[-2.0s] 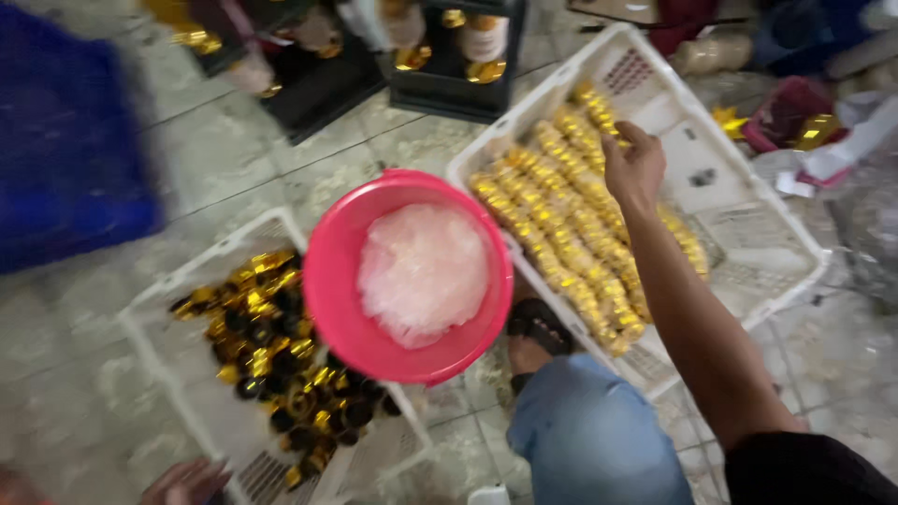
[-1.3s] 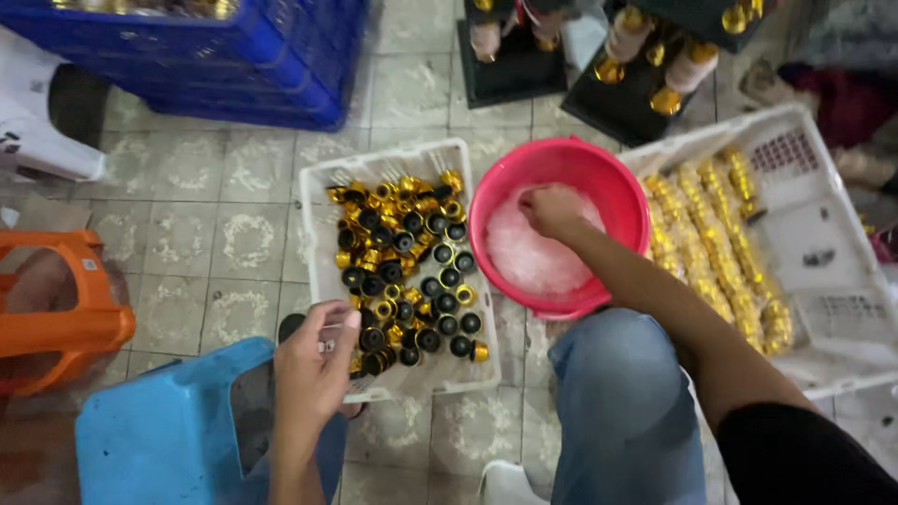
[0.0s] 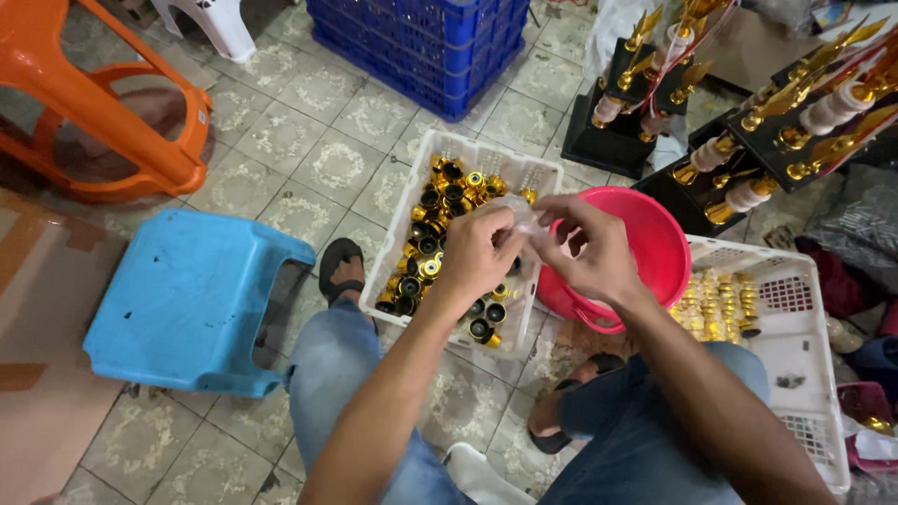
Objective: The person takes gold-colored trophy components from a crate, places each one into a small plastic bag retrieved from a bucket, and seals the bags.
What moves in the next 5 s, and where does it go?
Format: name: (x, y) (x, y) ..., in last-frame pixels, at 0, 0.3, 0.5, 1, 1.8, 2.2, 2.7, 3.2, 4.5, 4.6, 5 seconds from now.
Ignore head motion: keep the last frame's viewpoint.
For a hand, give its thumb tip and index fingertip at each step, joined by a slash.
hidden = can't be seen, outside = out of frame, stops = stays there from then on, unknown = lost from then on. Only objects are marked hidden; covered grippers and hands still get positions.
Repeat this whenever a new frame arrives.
small clear plastic bag: (521, 217) (512, 201) (504, 203) (372, 165) (336, 149) (458, 169) (510, 177) (513, 162) (560, 176) (558, 183) (526, 209)
gold trophy component: hidden hidden hidden hidden (470, 232) (524, 194) (527, 184) (521, 177) (549, 161) (550, 172) (517, 209)
left hand: (522, 238)/(505, 251) (492, 228)/(495, 207) (480, 197)/(468, 186) (394, 176)/(381, 157) (345, 160)/(323, 141) (457, 167)/(457, 156) (509, 194)/(514, 173) (512, 200)/(528, 221) (545, 212)/(542, 222) (524, 186)/(508, 169) (546, 231)/(522, 198)
right hand: (535, 248)/(540, 213) (544, 217)/(534, 217) (540, 210)/(526, 212) (431, 217)/(433, 229) (448, 249)/(469, 236) (544, 202)/(540, 211) (535, 195)/(533, 183) (512, 211)/(507, 197) (571, 184)/(563, 217) (555, 198)/(560, 228) (523, 243)/(548, 246)

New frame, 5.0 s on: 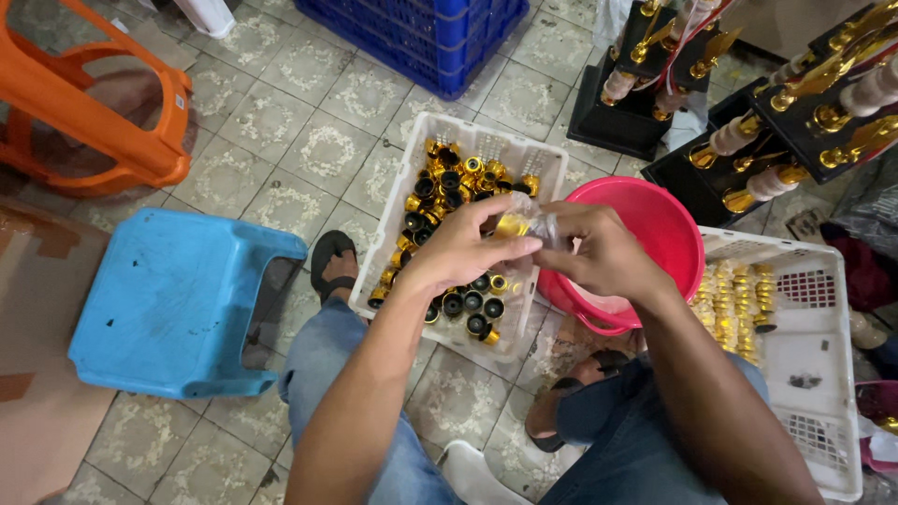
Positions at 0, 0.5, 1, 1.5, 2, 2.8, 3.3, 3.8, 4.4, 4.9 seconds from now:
small clear plastic bag: (525, 224) (541, 201) (509, 193) (524, 197) (506, 202) (509, 202) (507, 211) (514, 221) stops
gold trophy component: (515, 224) (523, 204) (505, 189) (519, 197) (506, 204) (511, 205) (509, 215) (515, 224) (517, 225) (516, 218)
left hand: (547, 252)/(522, 206) (546, 230)/(542, 195) (526, 204)/(532, 178) (541, 219)/(546, 175) (511, 212)/(524, 185) (508, 207)/(526, 205) (509, 235)/(517, 222) (516, 217)/(524, 226) (517, 228)/(532, 223) (527, 230)/(514, 239)
right hand: (520, 265)/(550, 269) (562, 210)/(582, 172) (517, 237)/(526, 223) (540, 220)/(538, 204) (531, 232)/(519, 212) (522, 231)/(525, 211) (515, 245)/(511, 221) (498, 253)/(515, 204) (503, 252)/(518, 206) (523, 233)/(521, 200)

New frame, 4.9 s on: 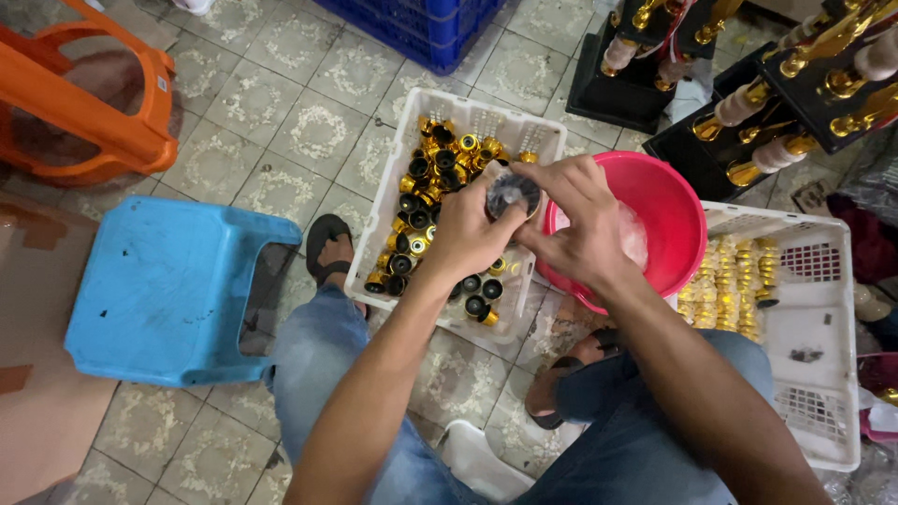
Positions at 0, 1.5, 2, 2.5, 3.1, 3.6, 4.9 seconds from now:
small clear plastic bag: (511, 195) (776, 353) (766, 326) (765, 321) (770, 306) stops
gold trophy component: (512, 196) (776, 353) (766, 326) (765, 321) (770, 306) stops
right hand: (520, 212)/(516, 177) (792, 349)/(784, 356) (770, 322)/(776, 325) (773, 325)/(762, 334) (655, 271)/(656, 260) (605, 252)/(612, 249) (594, 187)/(568, 183)

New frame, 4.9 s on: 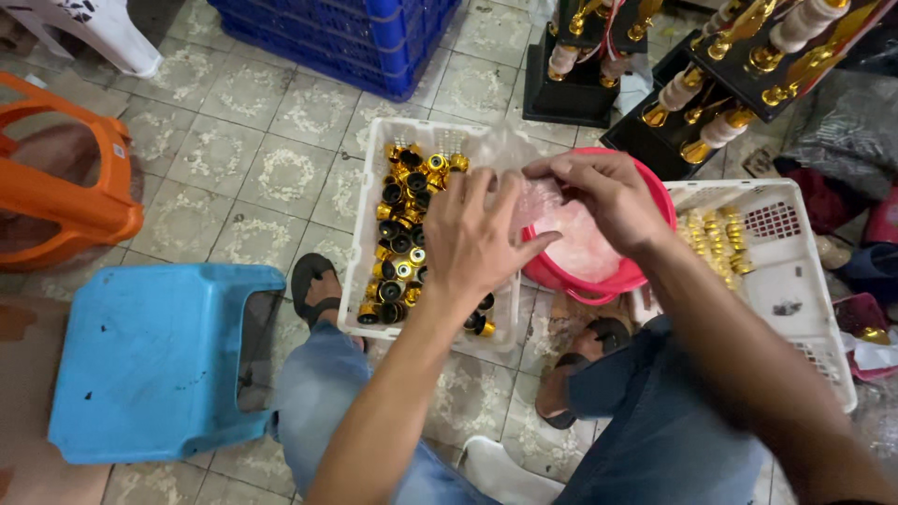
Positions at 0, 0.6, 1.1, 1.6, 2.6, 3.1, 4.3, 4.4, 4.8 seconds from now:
small clear plastic bag: (516, 175) (509, 192) (504, 215) (447, 198) (273, 204) (343, 189) (497, 178) (506, 185) (504, 182)
gold trophy component: hidden hidden hidden hidden hidden (428, 196) (471, 165) (478, 162) (487, 157)
left hand: (552, 233)/(516, 191) (509, 224)/(500, 225) (496, 223)/(489, 226) (418, 211)/(409, 205) (273, 214)/(245, 203) (345, 190)/(342, 188) (541, 245)/(547, 223) (495, 224)/(486, 209) (495, 203)/(481, 203)
right hand: (559, 176)/(534, 177) (511, 206)/(516, 202) (512, 210)/(524, 212) (469, 214)/(482, 195) (431, 317)/(433, 311) (454, 201)/(445, 202) (481, 202)/(493, 180) (482, 203)/(499, 182) (491, 197)/(506, 186)

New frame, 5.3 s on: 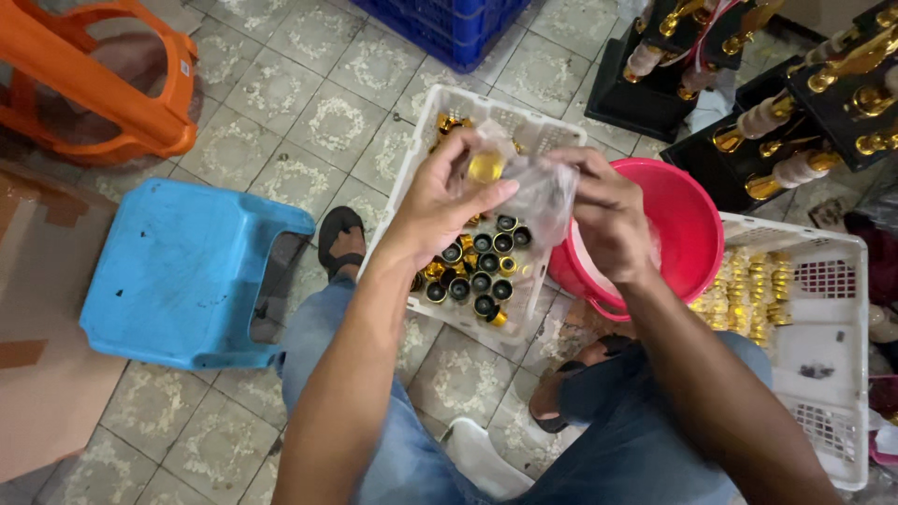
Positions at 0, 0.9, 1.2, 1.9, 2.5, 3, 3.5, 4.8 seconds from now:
small clear plastic bag: (519, 182) (523, 166) (516, 184) (530, 193) (512, 189) (514, 178) (520, 201) (528, 201)
gold trophy component: (485, 166) (520, 165) (516, 184) (530, 193) (512, 190) (515, 181) (518, 200) (528, 201)
left hand: (516, 200)/(500, 164) (534, 194)/(519, 131) (509, 190)/(520, 159) (519, 223)/(527, 188) (512, 192)/(517, 185) (499, 190)/(512, 181) (519, 201)/(522, 193) (515, 210)/(524, 194)
right hand: (556, 211)/(541, 195) (534, 241)/(517, 203) (521, 233)/(528, 196) (515, 225)/(526, 171) (516, 212)/(534, 191) (517, 214)/(517, 197) (507, 232)/(516, 178) (515, 236)/(522, 182)

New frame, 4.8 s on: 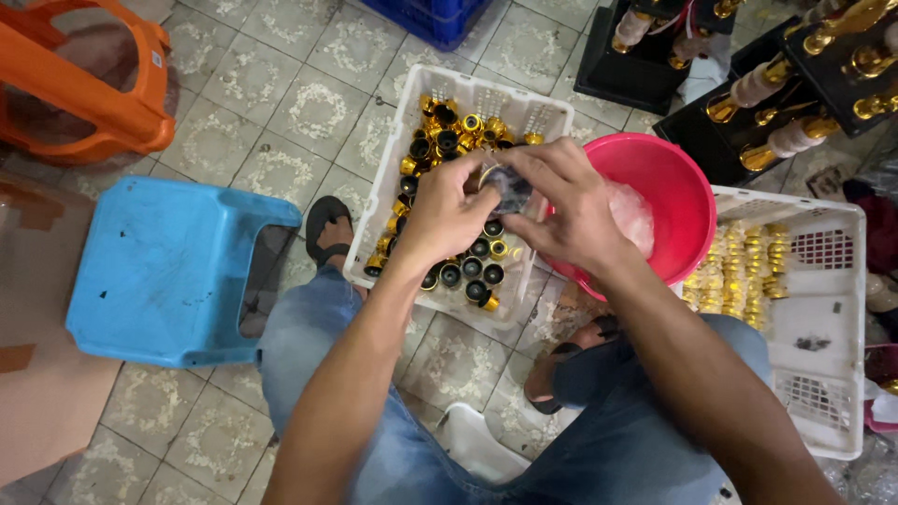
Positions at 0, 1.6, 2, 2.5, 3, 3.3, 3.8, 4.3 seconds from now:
small clear plastic bag: (505, 187) (782, 324) (785, 323) (795, 288) (795, 288) (795, 288) hidden hidden
gold trophy component: (505, 187) (782, 324) (785, 323) (795, 288) (795, 288) (795, 288) hidden hidden
small clear plastic bag: hidden hidden hidden hidden (576, 215) (596, 204) (593, 176) (527, 194)
right hand: (495, 224)/(499, 167) (775, 314)/(779, 322) (776, 314)/(763, 319) (640, 237)/(637, 233) (569, 225)/(568, 231) (610, 200)/(606, 199) (653, 141)/(654, 151) (562, 202)/(561, 203)

